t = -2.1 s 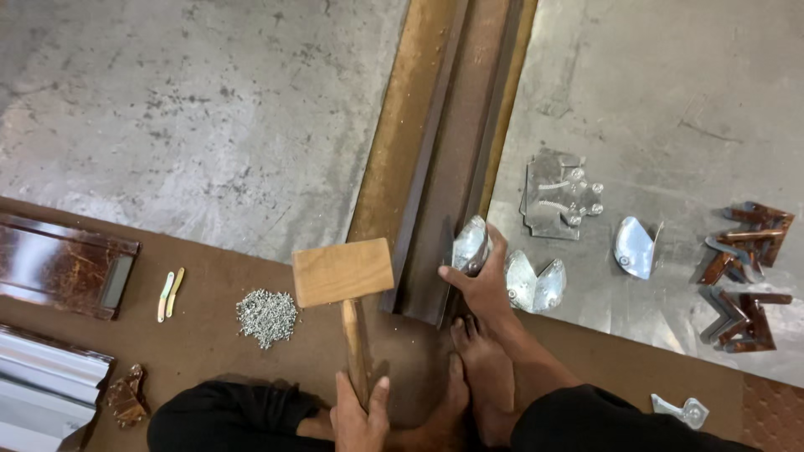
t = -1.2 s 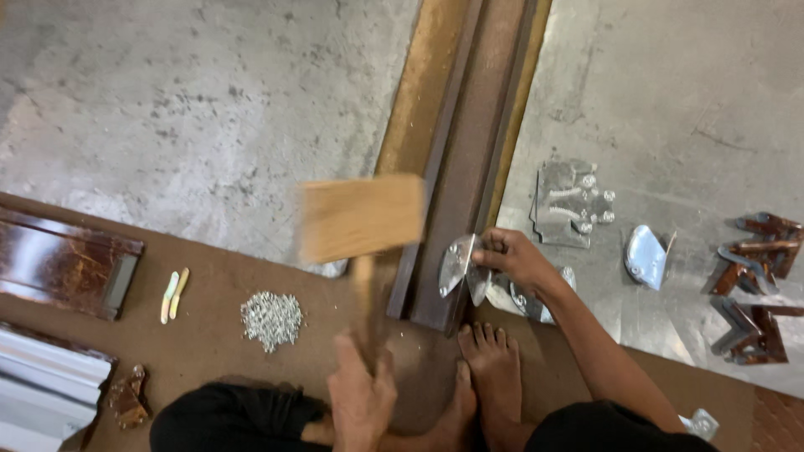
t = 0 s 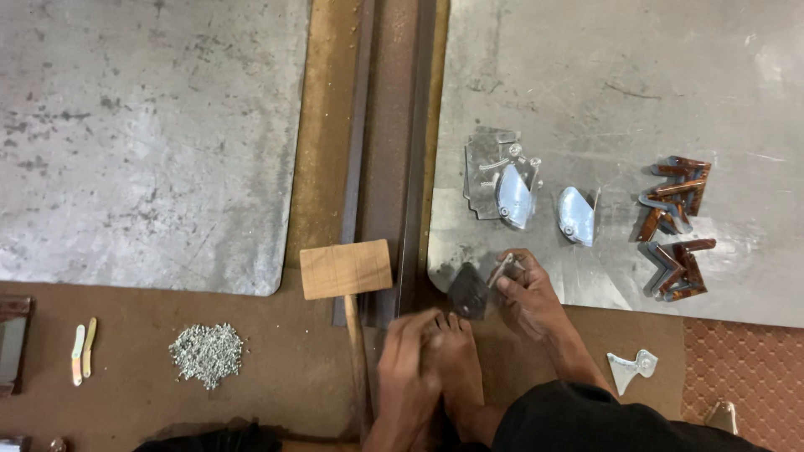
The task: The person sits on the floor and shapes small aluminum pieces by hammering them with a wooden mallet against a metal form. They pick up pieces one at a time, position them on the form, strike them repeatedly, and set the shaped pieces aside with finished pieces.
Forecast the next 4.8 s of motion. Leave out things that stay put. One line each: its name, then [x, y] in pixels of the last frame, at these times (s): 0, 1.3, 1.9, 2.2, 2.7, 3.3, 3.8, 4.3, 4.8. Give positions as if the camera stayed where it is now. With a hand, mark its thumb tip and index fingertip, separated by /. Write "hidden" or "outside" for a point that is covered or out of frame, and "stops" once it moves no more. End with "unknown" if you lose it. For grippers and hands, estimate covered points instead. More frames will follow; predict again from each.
wooden mallet: [345, 270] [345, 270] [281, 305] [224, 423] [303, 263] [276, 318] [35, 433] [320, 265] [335, 281]
curved aluminum corner piece: [482, 286] [551, 254] [389, 252] [388, 254] [387, 251] [388, 246] [385, 273] [390, 273] [577, 221]
curved aluminum corner piece: [482, 286] [464, 281] stops
left hand: [429, 341]/[431, 312] [444, 307]/[444, 283] [337, 400]/[317, 397] [346, 373]/[326, 368] [360, 365]/[325, 355] [344, 402]/[304, 398] [317, 360]/[278, 361] [353, 374]/[326, 358] [357, 380]/[342, 370]
right hand: [490, 272]/[493, 248] [571, 266]/[567, 256] [403, 260]/[410, 228] [403, 261]/[415, 224] [402, 260]/[411, 226] [401, 283]/[436, 200] [404, 252]/[405, 243] [399, 257]/[405, 249] [570, 253]/[579, 250]

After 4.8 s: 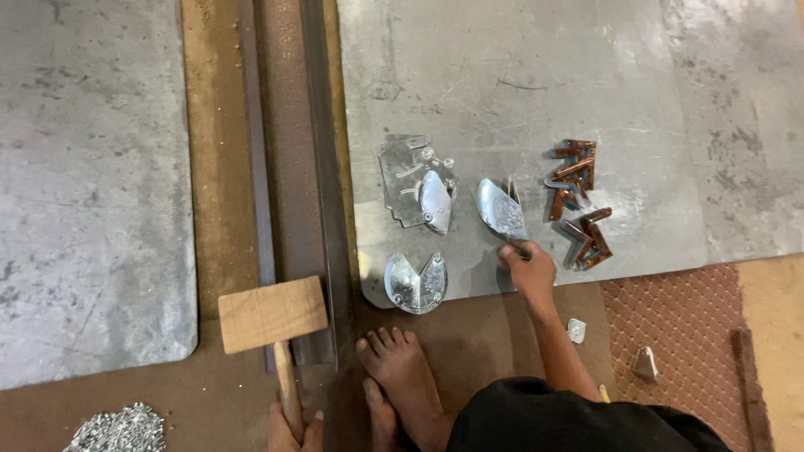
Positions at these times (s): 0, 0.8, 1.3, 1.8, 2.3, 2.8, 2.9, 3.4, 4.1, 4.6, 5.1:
wooden mallet: [273, 315] [247, 332] outside [125, 451] [253, 307] [187, 376] [181, 365] [230, 283] [279, 321] [280, 316] [273, 318]
curved aluminum corner piece: [435, 202] [435, 202] [435, 202] [435, 202] [435, 202] [435, 202] [435, 202] [435, 202] [435, 202] [433, 202] [367, 289]
curved aluminum corner piece: [416, 282] [341, 281] [319, 288] [316, 289] [320, 285] [311, 313] [314, 317] [319, 305] [436, 219] [429, 213] [357, 296]
left hand: [317, 414]/[298, 408] [318, 417]/[281, 411] outside [287, 433]/outside [311, 410]/[284, 404] outside outside [295, 392]/[269, 397] [321, 422]/[284, 407] [319, 419]/[286, 399] [318, 415]/[293, 414]
right hand: [501, 241]/[508, 237] [367, 269]/[367, 256] [347, 289]/[359, 251] [348, 284]/[355, 249] [346, 283]/[352, 248] [368, 285]/[367, 210] [348, 288]/[338, 222] [342, 283]/[350, 265] [447, 241]/[450, 238] [432, 229]/[452, 178] [382, 307]/[380, 275]

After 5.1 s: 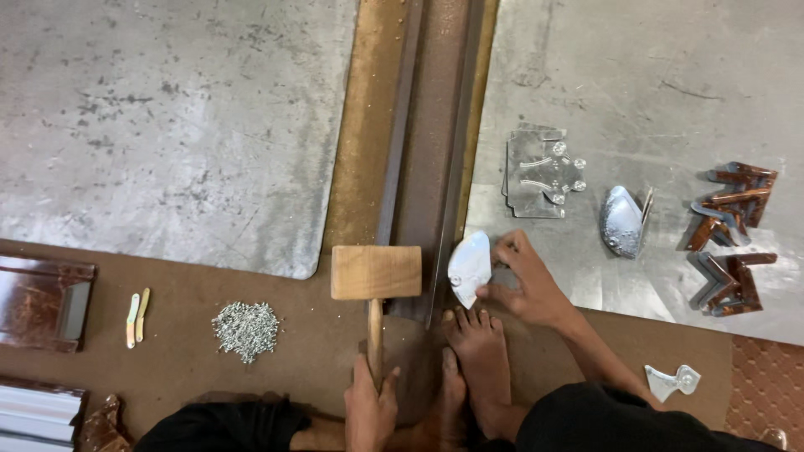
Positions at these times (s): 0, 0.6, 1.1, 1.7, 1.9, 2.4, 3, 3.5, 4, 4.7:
wooden mallet: [376, 272] [144, 331] [346, 255] [382, 263] [378, 263] [372, 254] [388, 266] [377, 243] [391, 236] [391, 236]
curved aluminum corner piece: [470, 269] [438, 259] [439, 267] [486, 257] [651, 244] hidden hidden hidden hidden hidden
curved aluminum corner piece: [623, 222] [623, 222] [623, 222] [623, 222] [623, 222] [637, 230] outside [738, 421] stops
curved aluminum corner piece: [470, 269] [438, 259] [439, 267] [486, 257] [651, 244] hidden hidden hidden hidden hidden
curved aluminum corner piece: hidden hidden hidden hidden hidden [636, 230] [756, 451] hidden hidden hidden
flat embossed aluminum plates: [541, 171] [541, 171] [541, 171] [541, 171] [541, 171] [541, 171] [541, 171] [541, 171] [523, 175] [554, 254]
left hand: [393, 369]/[372, 360] [363, 308]/[337, 311] [384, 353]/[353, 348] [394, 358]/[370, 332] [392, 358]/[372, 339] [381, 339]/[365, 324] [446, 335]/[462, 311] [391, 339]/[365, 318] [427, 328]/[417, 323] [534, 287]/[529, 270]
right hand: [478, 290]/[483, 259] [447, 280]/[452, 255] [451, 285]/[455, 263] [485, 276]/[498, 256] [653, 245]/[648, 241] [614, 234]/[638, 172] [767, 431]/[802, 430] [643, 275]/[656, 255] [525, 189]/[545, 169] [555, 257]/[592, 219]

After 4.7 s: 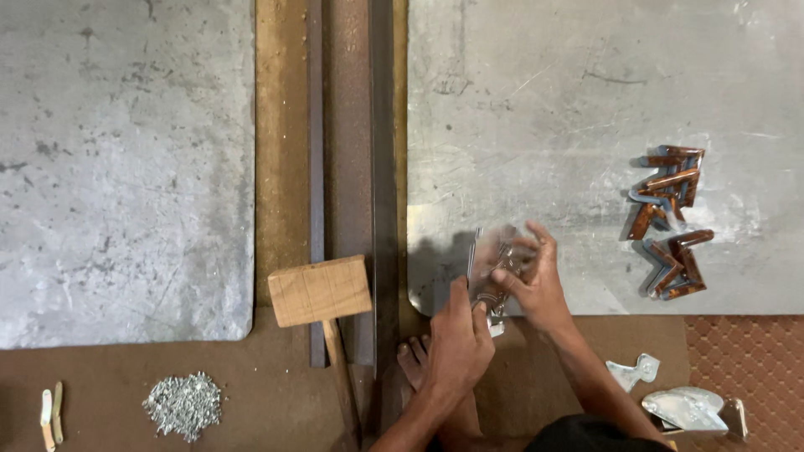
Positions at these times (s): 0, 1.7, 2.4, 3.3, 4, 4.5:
flat embossed aluminum plates: [498, 270] [473, 230] [487, 173] stops
flat embossed aluminum plates: hidden hidden [519, 285] [485, 275] [474, 271] [474, 271]
flat embossed aluminum plate: hidden hidden [523, 289] [544, 287] [504, 305] [469, 292]
left hand: [483, 309]/[476, 290] [390, 267]/[377, 204] [520, 314]/[494, 274] [482, 295]/[461, 264] [510, 348]/[488, 292] [435, 317]/[433, 285]
right hand: [499, 274]/[532, 225] [496, 241]/[517, 176] [526, 314]/[521, 219] [546, 308]/[556, 214] [502, 333]/[494, 231] [586, 291]/[579, 203]

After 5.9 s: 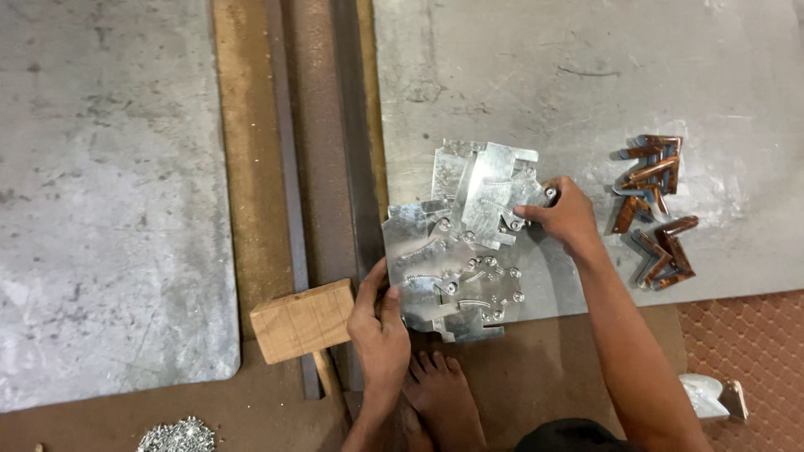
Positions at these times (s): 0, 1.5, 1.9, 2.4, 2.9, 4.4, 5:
wooden mallet: [304, 321] [304, 321] [304, 321] [304, 321] [304, 321] [260, 281] [244, 371]
flat embossed aluminum plate: [433, 261] [367, 334] [365, 343] [371, 339] [373, 340] [400, 298] [402, 296]
left hand: [392, 289]/[387, 262] [345, 406]/[320, 372] [338, 405]/[321, 375] [350, 399]/[327, 360] [346, 406]/[319, 384] [326, 416]/[301, 419] [319, 435]/[293, 445]
right hand: [506, 204]/[541, 179] [421, 312]/[412, 294] [417, 323]/[404, 302] [429, 321]/[413, 308] [422, 317]/[406, 283] [381, 342]/[383, 260] [385, 338]/[383, 260]

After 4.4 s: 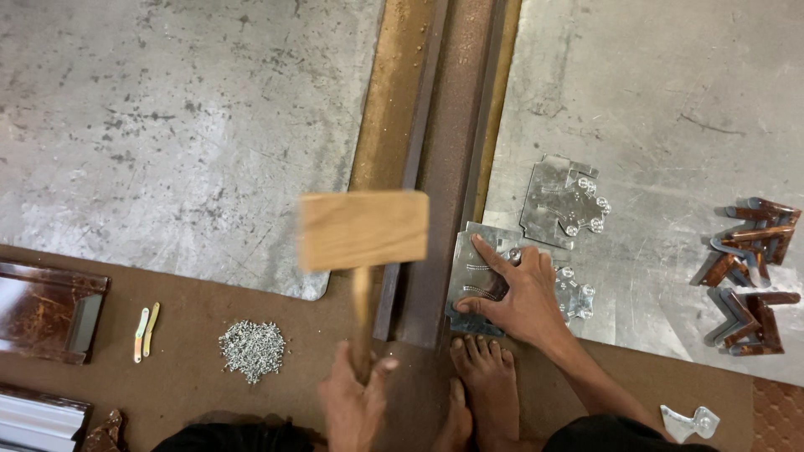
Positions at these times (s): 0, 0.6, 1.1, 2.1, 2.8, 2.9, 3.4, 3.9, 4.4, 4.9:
wooden mallet: [364, 231] [329, 302] [301, 296] [245, 285] [366, 280] [327, 293] [239, 355] [274, 294] [316, 247] [252, 366]
left hand: [390, 360]/[365, 358] [378, 376]/[352, 378] [369, 406]/[355, 398] [365, 328]/[364, 339] [386, 386]/[366, 368] [376, 381]/[357, 375] [351, 428]/[331, 430] [348, 412]/[310, 407] [373, 372]/[338, 363] [353, 397]/[340, 391]

